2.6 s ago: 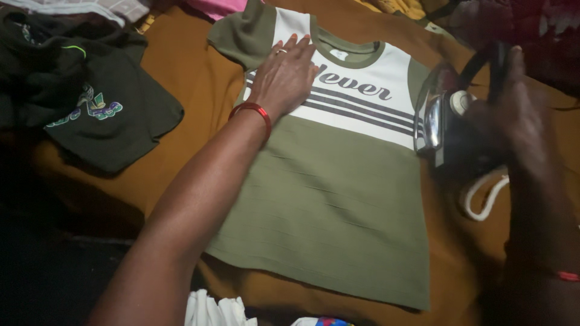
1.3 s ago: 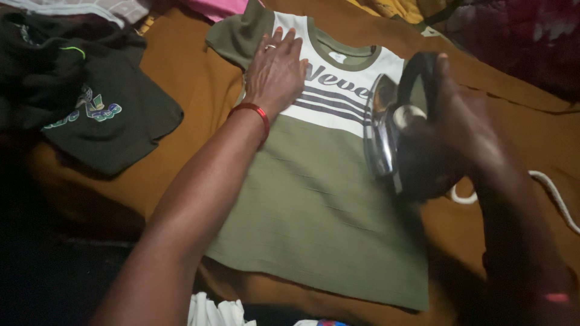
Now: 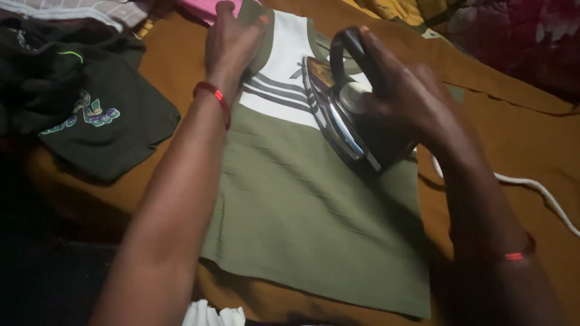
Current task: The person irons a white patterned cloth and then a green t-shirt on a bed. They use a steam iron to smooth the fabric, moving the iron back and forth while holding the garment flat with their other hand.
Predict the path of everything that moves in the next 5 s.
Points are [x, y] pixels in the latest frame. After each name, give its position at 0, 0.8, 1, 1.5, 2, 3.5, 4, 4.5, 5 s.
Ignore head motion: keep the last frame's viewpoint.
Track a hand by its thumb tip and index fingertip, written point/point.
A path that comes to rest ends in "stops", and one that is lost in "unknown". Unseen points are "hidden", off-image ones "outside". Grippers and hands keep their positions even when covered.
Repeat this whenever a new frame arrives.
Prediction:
black and chrome iron: [353, 113] [345, 100] [338, 85] [353, 110] [393, 122] [391, 139] [416, 129] [432, 112] [437, 111]
left hand: [260, 14]/[230, 0] [282, 48]/[284, 21] [278, 45]/[277, 17] [281, 50]/[279, 28] [280, 54]/[276, 33] [323, 65]/[308, 38] stops
right hand: [362, 105]/[371, 32] [355, 91]/[360, 11] [346, 73]/outside [357, 101]/[373, 23] [405, 110]/[441, 43] [395, 121]/[427, 56] [429, 114]/[474, 47] [455, 96]/[495, 33] [454, 96]/[499, 31]

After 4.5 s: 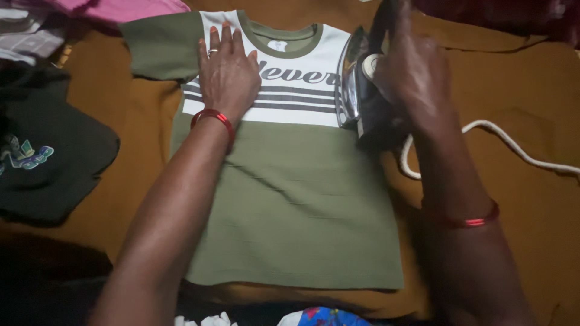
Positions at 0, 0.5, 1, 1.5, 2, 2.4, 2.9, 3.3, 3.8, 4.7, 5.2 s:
black and chrome iron: [372, 83] [376, 81] [365, 113] [350, 101] [350, 85] [345, 131] [314, 152] [329, 130] [338, 85] [305, 160] [336, 122]
right hand: [388, 64]/outside [388, 64]/outside [370, 95]/[390, 21] [360, 92]/[376, 14] [354, 69]/outside [349, 116]/[358, 42] [323, 148]/[306, 71] [341, 121]/[350, 49] [347, 70]/outside [318, 152]/[302, 83] [347, 107]/[358, 29]

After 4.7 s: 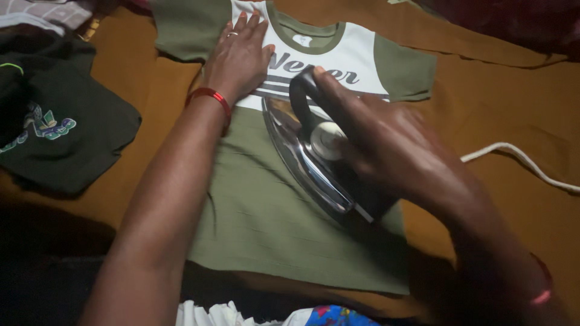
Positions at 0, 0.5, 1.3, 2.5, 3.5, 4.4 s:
black and chrome iron: [324, 154] [357, 119] [377, 92] [381, 71] [370, 75] [372, 67]
left hand: [271, 49]/[262, 22] [270, 48]/[261, 23] [267, 45]/[260, 19] [287, 58]/[279, 32] [285, 56]/[276, 28] [282, 55]/[275, 27]
right hand: [338, 147]/[329, 76] [370, 104]/[389, 25] [395, 70]/[419, 5] [390, 51]/outside [389, 55]/[393, 10] [390, 44]/[388, 13]

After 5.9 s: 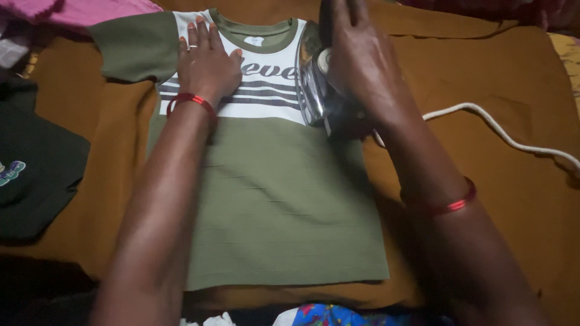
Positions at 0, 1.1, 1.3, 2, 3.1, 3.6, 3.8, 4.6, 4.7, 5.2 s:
black and chrome iron: [328, 77] [331, 100] [331, 101] [325, 123] [300, 119] [276, 102] [268, 90] [252, 66] [250, 63] [258, 84]
left hand: [238, 51]/[209, 23] [238, 48]/[209, 18] [237, 47]/[210, 18] [235, 48]/[211, 19] [230, 47]/[211, 20] [218, 43]/[204, 8] [219, 43]/[197, 0] [210, 43]/[197, 1] [209, 43]/[196, 6] [212, 40]/[204, 26]
right hand: [351, 56]/outside [336, 80]/[334, 4] [337, 87]/[336, 12] [331, 111]/[321, 36] [311, 102]/[283, 35] [293, 82]/[254, 12] [281, 70]/[247, 0] unknown

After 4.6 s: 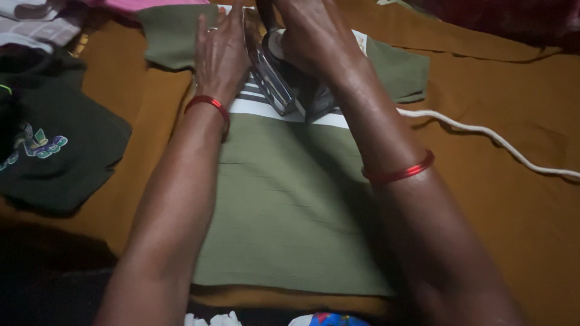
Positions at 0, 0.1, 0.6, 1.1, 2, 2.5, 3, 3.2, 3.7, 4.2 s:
black and chrome iron: [285, 66] [283, 63] [290, 84] [300, 126] [292, 109] [299, 152] [294, 159] [308, 154] [339, 127] [346, 100]
left hand: [244, 40]/outside [242, 39]/[234, 3] [245, 37]/[239, 23] stops

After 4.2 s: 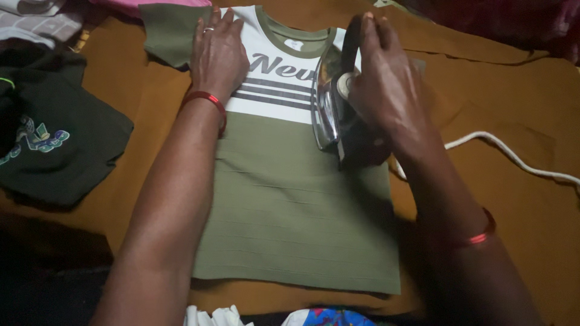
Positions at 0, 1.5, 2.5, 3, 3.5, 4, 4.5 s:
black and chrome iron: [347, 101] [344, 94] [343, 95] [354, 120] [357, 102] [361, 96] [363, 139]
left hand: [236, 41]/[238, 21] [276, 57]/[267, 28] stops
right hand: [369, 81]/[373, 9] [348, 79]/[355, 5] [347, 82]/[354, 8] [355, 107]/[368, 38] [375, 86]/[383, 15] [368, 81]/[381, 9] [360, 125]/[376, 57]

